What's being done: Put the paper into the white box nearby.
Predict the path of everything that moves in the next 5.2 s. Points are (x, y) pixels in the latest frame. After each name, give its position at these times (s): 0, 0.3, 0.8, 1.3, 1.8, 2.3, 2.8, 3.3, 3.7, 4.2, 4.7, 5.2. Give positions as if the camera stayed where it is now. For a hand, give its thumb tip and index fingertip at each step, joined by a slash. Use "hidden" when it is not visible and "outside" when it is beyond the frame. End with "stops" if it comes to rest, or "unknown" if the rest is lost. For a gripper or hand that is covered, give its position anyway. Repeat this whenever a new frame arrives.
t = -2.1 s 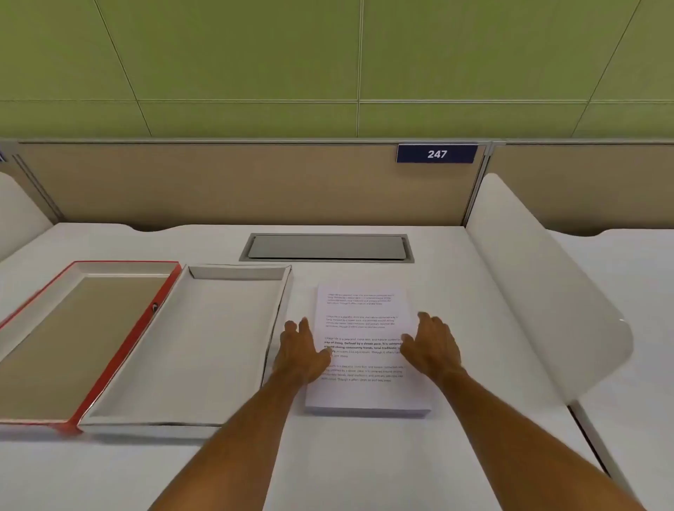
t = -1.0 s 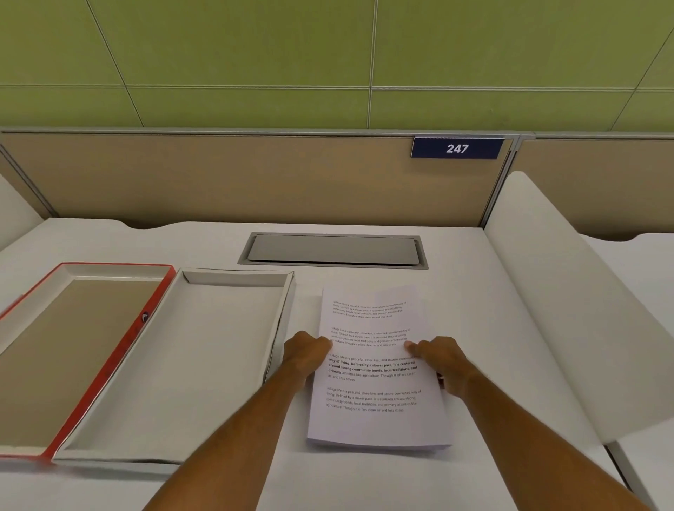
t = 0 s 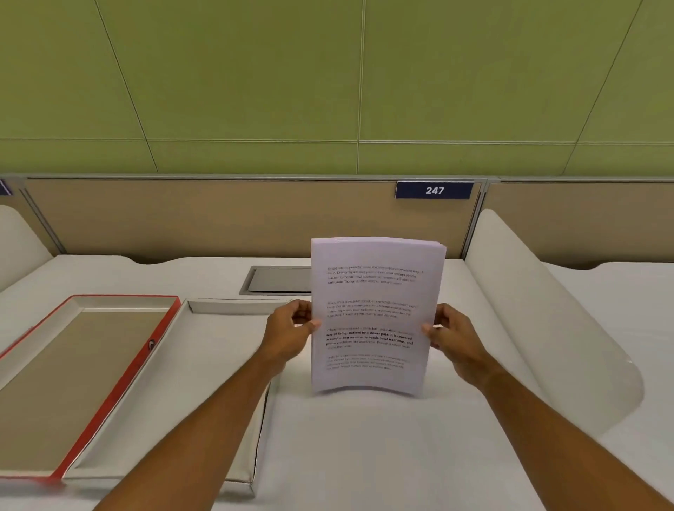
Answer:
stack of printed paper: (374, 318) (372, 326) (371, 325) (371, 323) (371, 321) (373, 322) (370, 322) (325, 325) (241, 343) (204, 366) (202, 372) (201, 377)
left hand: (317, 321)/(315, 315) (319, 325)/(315, 314) (331, 270)/(333, 269) (316, 243)/(319, 265) (316, 309)/(315, 295) (319, 316)/(314, 304) (313, 313)/(309, 304) (263, 310)/(260, 305) (193, 323)/(194, 324) (168, 348)/(163, 346) (171, 353)/(164, 350) (181, 322)/(188, 340)
right hand: (425, 329)/(420, 321) (419, 329)/(415, 313) (417, 270)/(407, 267) (431, 246)/(425, 268) (424, 317)/(419, 305) (422, 328)/(421, 318) (424, 321)/(419, 316) (380, 308)/(373, 308) (298, 323)/(304, 333) (256, 351)/(259, 354) (250, 349)/(252, 352) (249, 366)/(253, 364)

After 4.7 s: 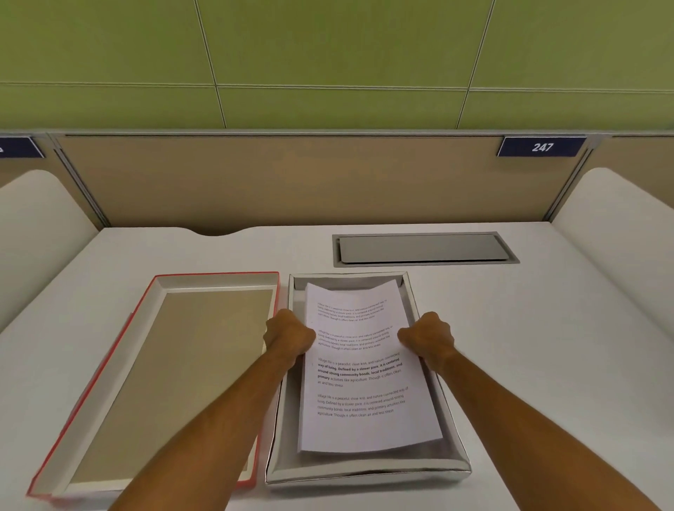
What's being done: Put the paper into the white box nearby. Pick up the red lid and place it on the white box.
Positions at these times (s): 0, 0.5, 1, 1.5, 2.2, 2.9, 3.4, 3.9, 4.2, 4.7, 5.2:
left hand: (309, 337)/(300, 334) (320, 303)/(317, 321) (298, 275)/(304, 314) (338, 337)/(310, 329) (332, 453)/(312, 367) (347, 380)/(320, 366) (286, 332)/(312, 379) (342, 372)/(296, 333) (336, 387)/(285, 331) (278, 387)/(252, 346) (243, 373)/(248, 371)
right hand: (400, 330)/(410, 333) (399, 346)/(402, 345) (385, 290)/(393, 306) (375, 338)/(385, 342) (400, 449)/(398, 365) (382, 406)/(384, 363) (399, 339)/(389, 356) (358, 364)/(379, 316) (337, 386)/(356, 318) (290, 391)/(324, 326) (284, 377)/(324, 321)

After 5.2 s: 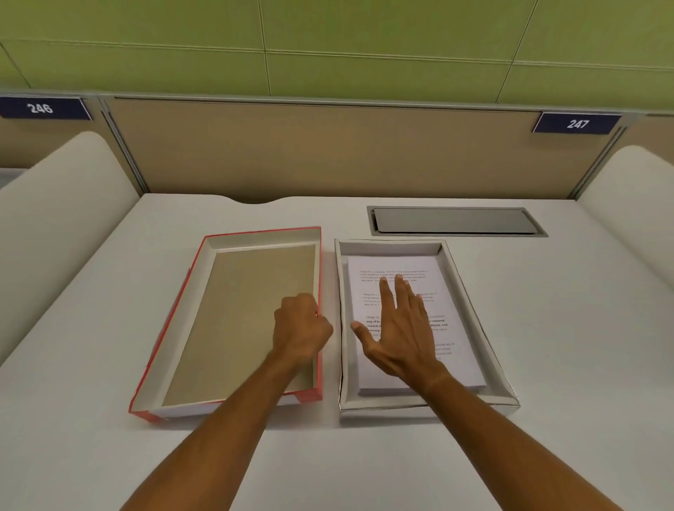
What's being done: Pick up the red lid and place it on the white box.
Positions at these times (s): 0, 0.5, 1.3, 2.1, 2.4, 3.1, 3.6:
red box lid: (244, 316) (262, 267) (313, 250) (411, 308) (410, 312) (406, 318) (405, 320)
left hand: (313, 319)/(315, 318) (237, 206)/(238, 208) (223, 232)/(244, 227) (344, 310)/(338, 323) (346, 314)/(341, 327) (337, 311)/(331, 313) (337, 311)/(332, 314)
right hand: (355, 322)/(386, 275) (336, 282)/(341, 271) (389, 277)/(371, 284) (487, 307)/(477, 315) (484, 313)/(478, 320) (479, 308)/(479, 313) (478, 311)/(478, 313)

